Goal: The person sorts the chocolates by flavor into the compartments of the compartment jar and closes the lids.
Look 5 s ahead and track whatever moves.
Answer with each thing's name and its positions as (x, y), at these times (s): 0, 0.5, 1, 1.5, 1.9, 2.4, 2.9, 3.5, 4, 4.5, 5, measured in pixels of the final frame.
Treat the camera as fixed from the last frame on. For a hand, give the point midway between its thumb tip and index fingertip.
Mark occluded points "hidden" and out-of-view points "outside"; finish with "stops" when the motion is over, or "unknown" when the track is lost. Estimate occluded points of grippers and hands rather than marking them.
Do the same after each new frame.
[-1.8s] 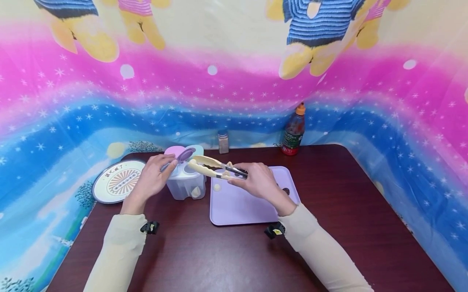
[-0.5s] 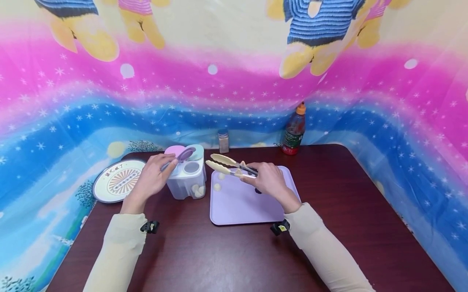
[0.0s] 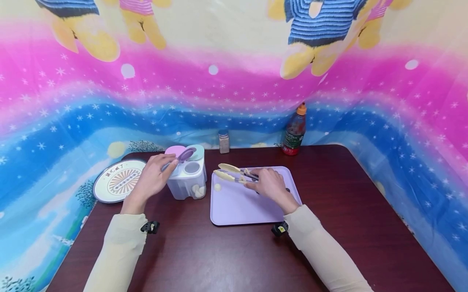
cream-tipped metal tongs: (243, 176) (245, 180) (245, 180) (246, 179) (245, 175) (235, 170) (223, 170) (222, 169) (236, 169) (242, 181) (241, 189)
white chocolate: (222, 175) (222, 175) (222, 175) (222, 173) (218, 167) (207, 160) (194, 162) hidden hidden hidden hidden
right hand: (249, 179) (250, 183) (249, 182) (251, 182) (252, 178) (245, 174) (235, 175) (234, 175) (245, 174) (248, 185) (248, 192)

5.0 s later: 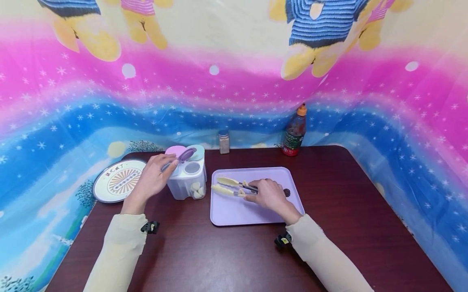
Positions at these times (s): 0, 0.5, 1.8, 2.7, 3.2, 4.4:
cream-tipped metal tongs: (241, 189) (242, 190) (239, 174) (222, 170) (223, 170) (268, 167)
white chocolate: (217, 187) (217, 186) (209, 164) (193, 163) hidden hidden
right hand: (248, 192) (249, 193) (247, 177) (233, 175) (236, 175) (274, 171)

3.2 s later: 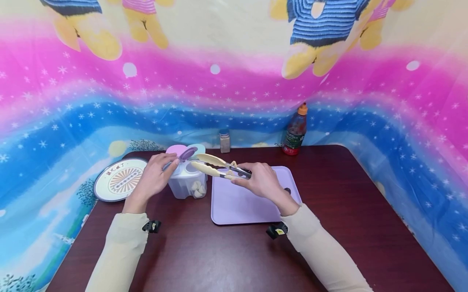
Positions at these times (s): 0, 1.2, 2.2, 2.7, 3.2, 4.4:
cream-tipped metal tongs: (224, 169) (269, 166) (294, 167) (306, 170) (314, 173) (317, 186)
right hand: (237, 174) (275, 170) (300, 169) (311, 175) (318, 178) (321, 191)

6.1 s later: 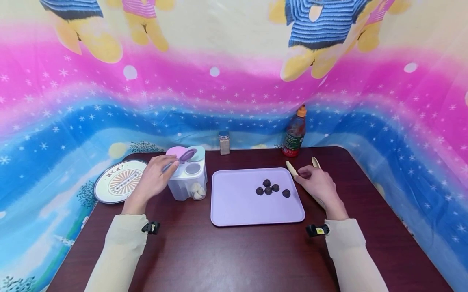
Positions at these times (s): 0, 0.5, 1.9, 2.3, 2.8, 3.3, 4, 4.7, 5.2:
right hand: (300, 174) (279, 169) (230, 164) (219, 159) (207, 156) (198, 154) (196, 157) (200, 166) (198, 167)

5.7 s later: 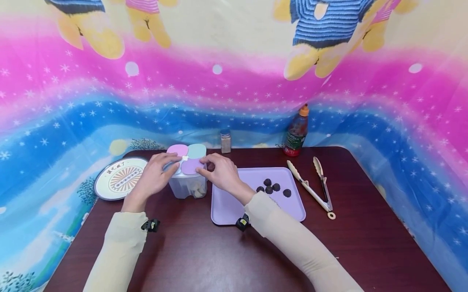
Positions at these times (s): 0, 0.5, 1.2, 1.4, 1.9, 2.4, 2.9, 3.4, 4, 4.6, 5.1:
left hand: (181, 162) (181, 162) (181, 162) (181, 162) (183, 166) (182, 168) (180, 172) (173, 168) (177, 174) stops
right hand: (200, 166) (199, 166) (199, 166) (199, 167) (200, 166) (200, 167) (202, 166) (205, 164) (211, 160) stops

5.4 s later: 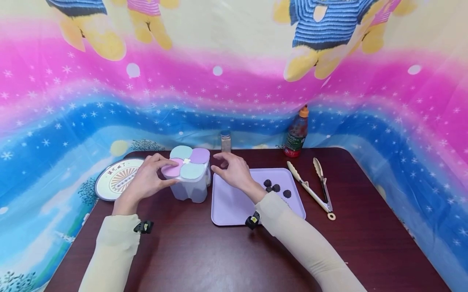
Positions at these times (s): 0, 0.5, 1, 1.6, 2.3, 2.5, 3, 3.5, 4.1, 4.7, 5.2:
right hand: (215, 162) (215, 163) (214, 163) (208, 167) (203, 172) (202, 172) (203, 173) (203, 172) (207, 169) (224, 166) (245, 164)

